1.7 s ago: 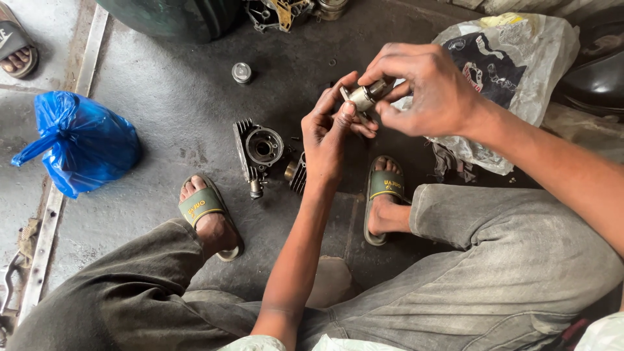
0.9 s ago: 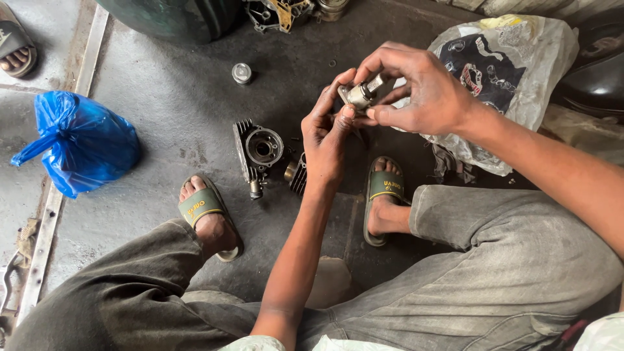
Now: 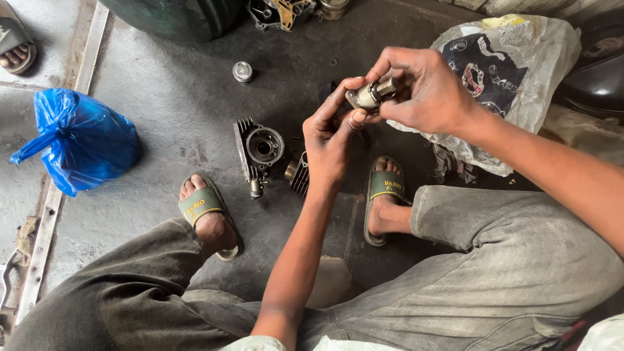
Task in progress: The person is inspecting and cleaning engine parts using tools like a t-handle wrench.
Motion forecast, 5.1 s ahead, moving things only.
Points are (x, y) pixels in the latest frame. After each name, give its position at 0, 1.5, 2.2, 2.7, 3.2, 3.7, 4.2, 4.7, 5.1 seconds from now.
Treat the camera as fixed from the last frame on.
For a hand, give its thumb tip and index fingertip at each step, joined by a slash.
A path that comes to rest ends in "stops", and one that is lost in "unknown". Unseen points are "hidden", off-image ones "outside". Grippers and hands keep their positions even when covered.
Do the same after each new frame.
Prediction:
small flanged metal chain tensioner: (370, 96) (354, 89) (357, 93) (353, 92) (378, 141) (386, 138) (458, 166) (411, 154) (354, 141)
blue T-handle wrench: hidden hidden hidden hidden hidden hidden (474, 252) (474, 252) (452, 253)
left hand: (366, 113)/(359, 79) (345, 99)/(343, 78) (352, 101)/(348, 84) (342, 98)/(345, 85) (366, 133)/(377, 133) (376, 131)/(386, 134) (462, 152)/(462, 152) (413, 142)/(416, 144) (353, 121)/(357, 133)
right hand: (373, 111)/(371, 86) (376, 107)/(370, 100) (373, 106)/(383, 103) (388, 80)/(392, 84) (407, 73)/(385, 69) (430, 82)/(414, 74) (453, 196)/(447, 197) (422, 261)/(416, 269) (436, 243)/(429, 249)

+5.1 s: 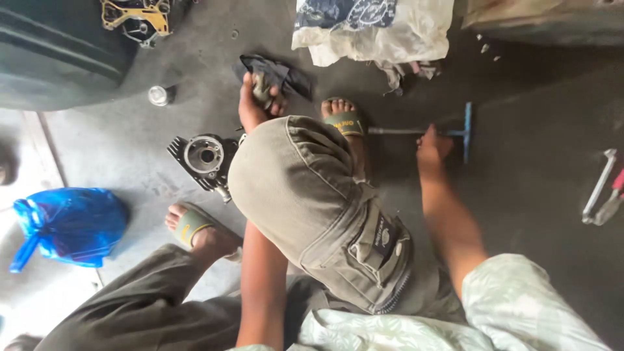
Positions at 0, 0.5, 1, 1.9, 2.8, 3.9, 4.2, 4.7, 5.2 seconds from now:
small flanged metal chain tensioner: (261, 92) (330, 61) (147, 65) (62, 110) (40, 105) (43, 119) (53, 115) (64, 111) (91, 108)
blue T-handle wrench: (431, 133) (432, 143) (296, 32) outside (7, 56) (6, 54) (16, 67) outside outside
left hand: (245, 74)/(259, 82) (291, 204)/(303, 213) (117, 48)/(123, 41) outside/(34, 108) outside outside/(42, 90) outside/(31, 85) (14, 132)/(30, 99) (44, 122)/(49, 88)
right hand: (431, 120)/(428, 130) (413, 139)/(411, 139) (330, 44)/(321, 42) (60, 45)/(63, 33) (69, 38)/(74, 37) (59, 36)/(64, 31) (100, 36)/(106, 34) (100, 88)/(96, 81) (109, 84)/(80, 78)

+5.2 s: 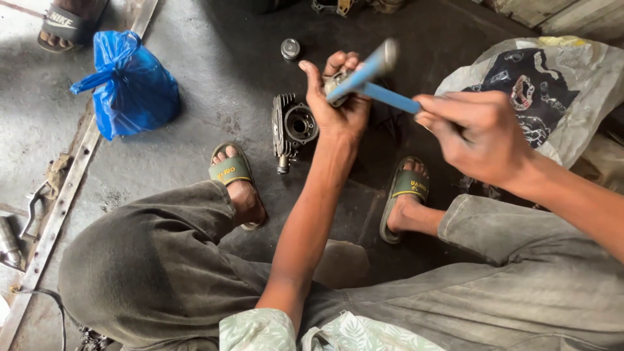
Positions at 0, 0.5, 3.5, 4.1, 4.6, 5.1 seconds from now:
small flanged metal chain tensioner: (336, 86) (334, 76) (385, 107) (386, 111) (384, 119) (385, 124)
blue T-handle wrench: (429, 113) (436, 110) (523, 67) (471, 84) (449, 82) (445, 93)
left hand: (298, 62)/(339, 59) (298, 49)/(334, 54) (360, 68)/(379, 84) (357, 76)/(383, 98) (360, 83)/(377, 112) (359, 90)/(378, 113)
right hand: (426, 115)/(417, 98) (437, 112)/(422, 97) outside (584, 5)/(544, 63) (502, 15)/(499, 59) (475, 17)/(481, 70)

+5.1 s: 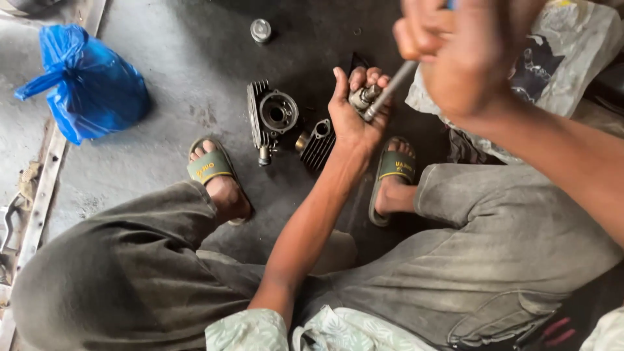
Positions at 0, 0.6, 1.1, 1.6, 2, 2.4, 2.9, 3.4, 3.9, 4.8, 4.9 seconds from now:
small flanged metal chain tensioner: (363, 98) (360, 89) (357, 87) (347, 87) (343, 80) (350, 81) (343, 87) (329, 77) (343, 77) (390, 48) (390, 48)
blue T-handle wrench: (414, 60) (504, 39) (463, 44) (400, 62) (440, 20) (389, 122) stops
left hand: (333, 64)/(354, 88) (328, 64)/(355, 83) (319, 59)/(356, 66) (306, 62)/(342, 80) (310, 51)/(337, 69) (326, 48)/(350, 59) (315, 53)/(341, 63) (294, 43)/(321, 57) (302, 50)/(336, 59) (370, 58)/(381, 24) (371, 59)/(378, 28)
right hand: outside/(453, 31) outside/(450, 37) outside/(425, 18) outside/(425, 31) (422, 25)/(428, 30) (424, 99)/(419, 81) (365, 129)/(374, 90) (361, 148)/(360, 113) (363, 115)/(367, 69) (415, 63)/(403, 17) (409, 69)/(397, 24)

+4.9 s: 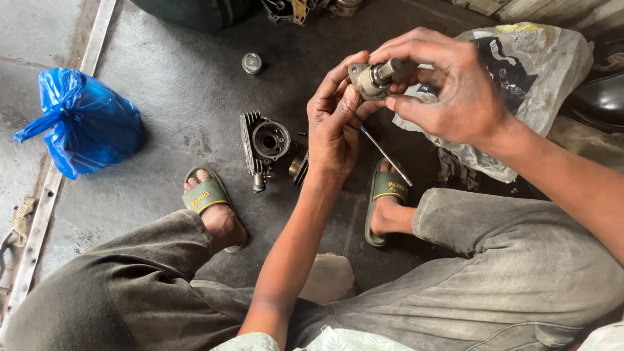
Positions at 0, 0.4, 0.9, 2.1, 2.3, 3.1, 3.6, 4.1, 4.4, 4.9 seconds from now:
small flanged metal chain tensioner: (372, 80) (375, 79) (376, 81) (364, 76) (365, 87) (371, 108) (374, 107) (383, 114) stops
left hand: (356, 90)/(360, 62) (364, 94)/(362, 61) (368, 98)/(361, 65) (360, 92)/(351, 62) (356, 97)/(347, 80) (345, 82)/(370, 63) (352, 85)/(371, 66) (373, 107)/(372, 71) (360, 104)/(368, 71) (356, 97)/(370, 71)
right hand: (390, 97)/(375, 60) (385, 95)/(373, 64) (390, 88)/(373, 66) (381, 73)/(371, 48) (382, 75)/(376, 62) (383, 92)/(375, 86) (381, 86)/(381, 79) (385, 96)/(390, 90) (385, 93)/(386, 90) (385, 98)/(378, 90)

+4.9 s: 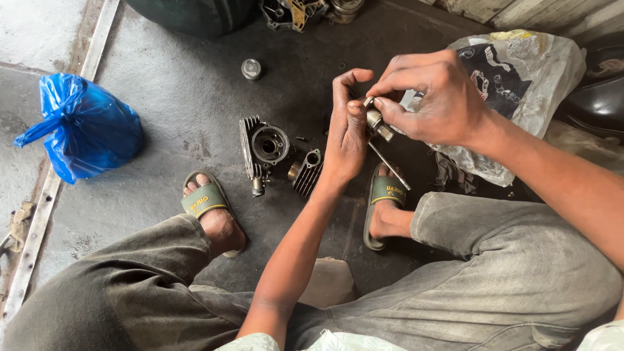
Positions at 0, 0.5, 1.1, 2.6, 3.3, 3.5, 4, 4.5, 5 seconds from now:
small flanged metal chain tensioner: (375, 118) (373, 119) (375, 120) (371, 120) (364, 107) (365, 108) (364, 108) (368, 103) (367, 102)
left hand: (353, 101)/(367, 75) (352, 100)/(368, 77) (352, 99)/(370, 79) (346, 85)/(377, 77) (341, 83)/(361, 92) (342, 83)/(361, 89) (344, 82)/(364, 89) stops
right hand: (382, 101)/(375, 93) (382, 101)/(373, 95) (392, 93)/(377, 95) (380, 111)/(378, 104) (381, 89)/(377, 84) (380, 91)/(373, 83) (376, 95)/(372, 94) (375, 83)/(383, 81) (377, 90)/(382, 86)

